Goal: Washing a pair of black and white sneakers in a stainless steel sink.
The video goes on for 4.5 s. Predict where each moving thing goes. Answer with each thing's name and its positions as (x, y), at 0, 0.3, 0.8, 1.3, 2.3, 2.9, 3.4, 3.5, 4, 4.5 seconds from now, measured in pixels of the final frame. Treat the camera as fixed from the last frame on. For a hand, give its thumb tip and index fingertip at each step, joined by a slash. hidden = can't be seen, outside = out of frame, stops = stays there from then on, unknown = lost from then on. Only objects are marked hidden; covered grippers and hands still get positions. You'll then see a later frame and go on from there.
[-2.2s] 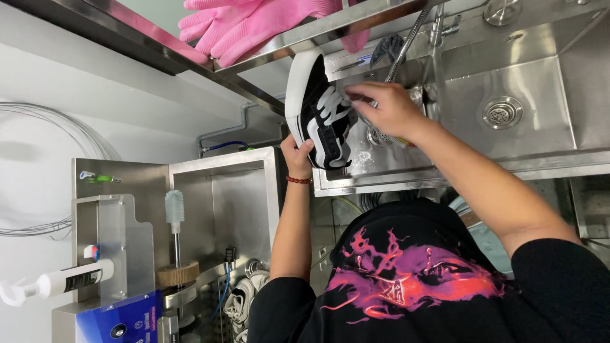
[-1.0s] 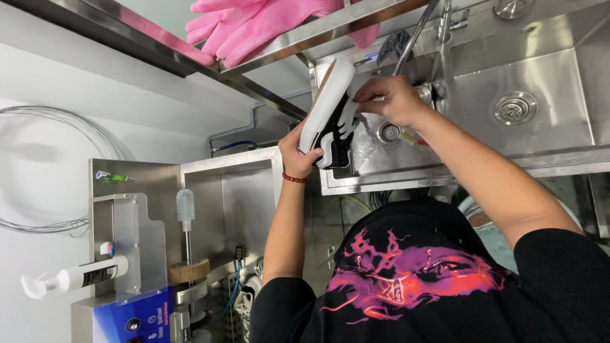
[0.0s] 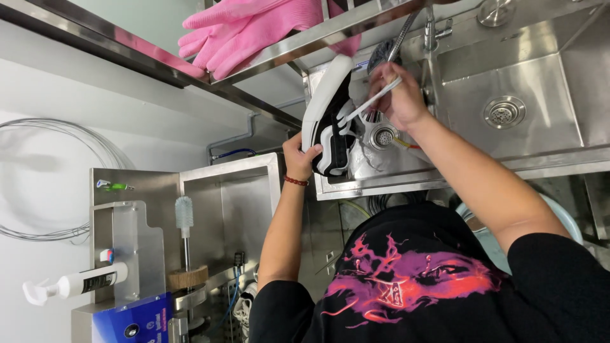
black and white sneaker: (329, 118) (323, 121) (327, 124) (318, 125) (334, 99) (349, 96) (356, 102) (362, 106) (337, 103) (354, 102)
white shoelace: (364, 107) (369, 104) (350, 121) (376, 103) (367, 114) (384, 106) (397, 109) (400, 118) (385, 114) (377, 115)
left hand: (321, 146)/(316, 131) (318, 147)/(313, 132) (315, 150)/(315, 141) (310, 150)/(310, 143) (334, 134)/(303, 113) (348, 133)/(314, 112) (354, 136)/(322, 115) (359, 139)/(326, 116) (344, 133)/(314, 116) (352, 134)/(320, 113)
right hand: (378, 74)/(375, 80) (389, 75)/(409, 71) (368, 114)/(360, 107) (451, 66)/(452, 67) (378, 118)/(373, 105) (391, 97)/(395, 89) (412, 110)/(414, 107) (409, 114)/(410, 106) (413, 121)/(414, 117) (375, 131)/(381, 115)

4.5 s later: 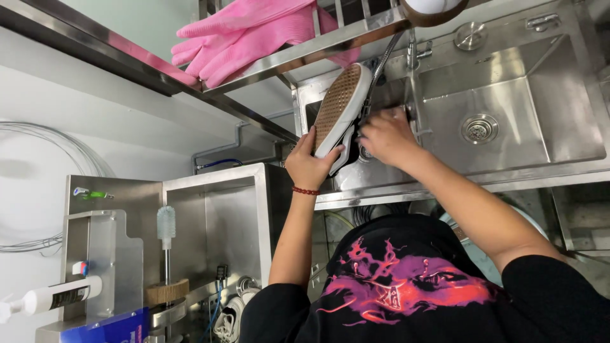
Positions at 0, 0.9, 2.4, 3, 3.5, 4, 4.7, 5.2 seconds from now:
black and white sneaker: (342, 116) (322, 118) (319, 128) (320, 123) (327, 136) (328, 140) (312, 138) (321, 133)
white shoelace: (364, 129) (408, 120) (338, 122) (342, 114) (366, 113) (358, 136) (384, 104) (347, 131)
left hand: (340, 146)/(310, 126) (323, 142)/(297, 127) (309, 154)/(312, 147) (313, 153)/(316, 149) (319, 159)/(314, 147) (317, 162)/(319, 155) (302, 161)/(304, 157) (310, 159)/(312, 153)
right hand: (362, 144)/(367, 129) (482, 120)/(481, 117) (345, 112)/(347, 111) (355, 108)/(349, 105) (389, 77)/(397, 77) (363, 126)/(360, 125) (482, 67)/(486, 64) (352, 124)/(352, 119)

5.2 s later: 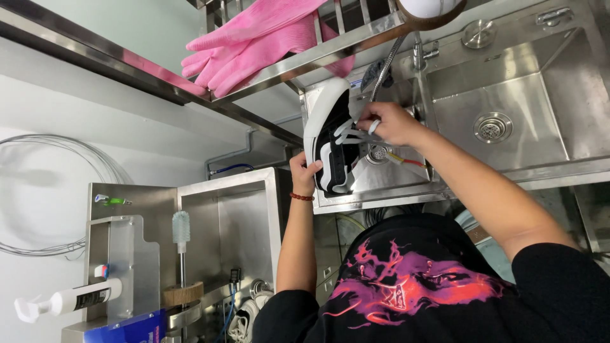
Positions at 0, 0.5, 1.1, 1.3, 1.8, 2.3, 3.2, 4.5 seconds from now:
black and white sneaker: (329, 136) (312, 136) (355, 129) (361, 132) (361, 123) (363, 124) (353, 128) (341, 136)
white shoelace: (355, 133) (368, 122) (379, 137) (382, 139) (386, 138) (394, 128) (378, 137) (362, 139)
left hand: (319, 162)/(321, 156) (306, 161)/(307, 157) (356, 154)/(328, 137) (360, 158)/(331, 139) (364, 150)/(332, 133) (367, 151)/(336, 132) (355, 155)/(326, 140) (341, 157)/(320, 143)
right hand: (360, 127)/(359, 122) (438, 118)/(437, 111) (379, 133)/(380, 131) (383, 136)/(389, 135) (386, 134)/(385, 123) (404, 128)/(407, 106) (377, 138)/(382, 136) (365, 141)/(368, 137)

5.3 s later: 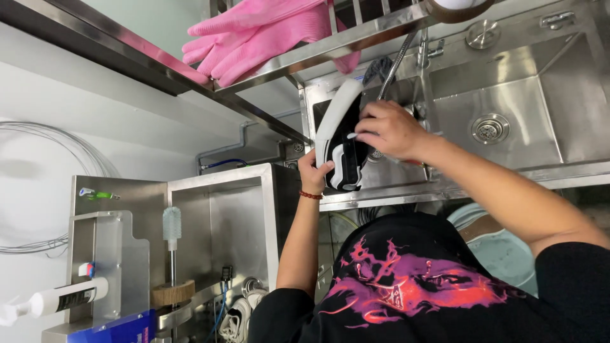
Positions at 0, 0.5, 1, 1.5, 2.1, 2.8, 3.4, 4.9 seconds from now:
black and white sneaker: (340, 135) (343, 147) (322, 154) (318, 155) (349, 150) (342, 153) (350, 128) (299, 183)
white shoelace: (355, 136) (414, 127) hidden hidden (380, 141) (421, 118) (391, 147) (384, 146)
left hand: (331, 162)/(329, 148) (333, 165)/(327, 145) (312, 167)/(310, 160) (310, 171)/(312, 170) (338, 174)/(333, 155) (334, 179)/(330, 163) (356, 155)/(327, 143) (291, 209)/(299, 195)
right hand: (361, 139)/(360, 132) (452, 125)/(468, 120) unknown

